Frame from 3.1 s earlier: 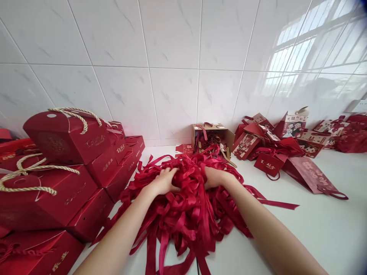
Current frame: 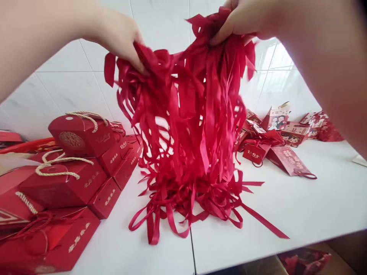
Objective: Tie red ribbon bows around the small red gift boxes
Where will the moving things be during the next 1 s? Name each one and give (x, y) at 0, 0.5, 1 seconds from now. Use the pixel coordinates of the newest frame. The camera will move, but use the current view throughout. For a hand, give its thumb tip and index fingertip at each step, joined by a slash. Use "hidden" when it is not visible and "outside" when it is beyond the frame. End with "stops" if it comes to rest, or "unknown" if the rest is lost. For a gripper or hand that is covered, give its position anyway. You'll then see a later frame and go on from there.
pile of red ribbons: (186, 134) (184, 159) (188, 186)
left hand: (146, 69)/(141, 62) (121, 43)/(114, 50) (146, 92)/(145, 87)
right hand: (212, 44)/(218, 38) (230, 33)/(232, 34) (229, 56)/(226, 57)

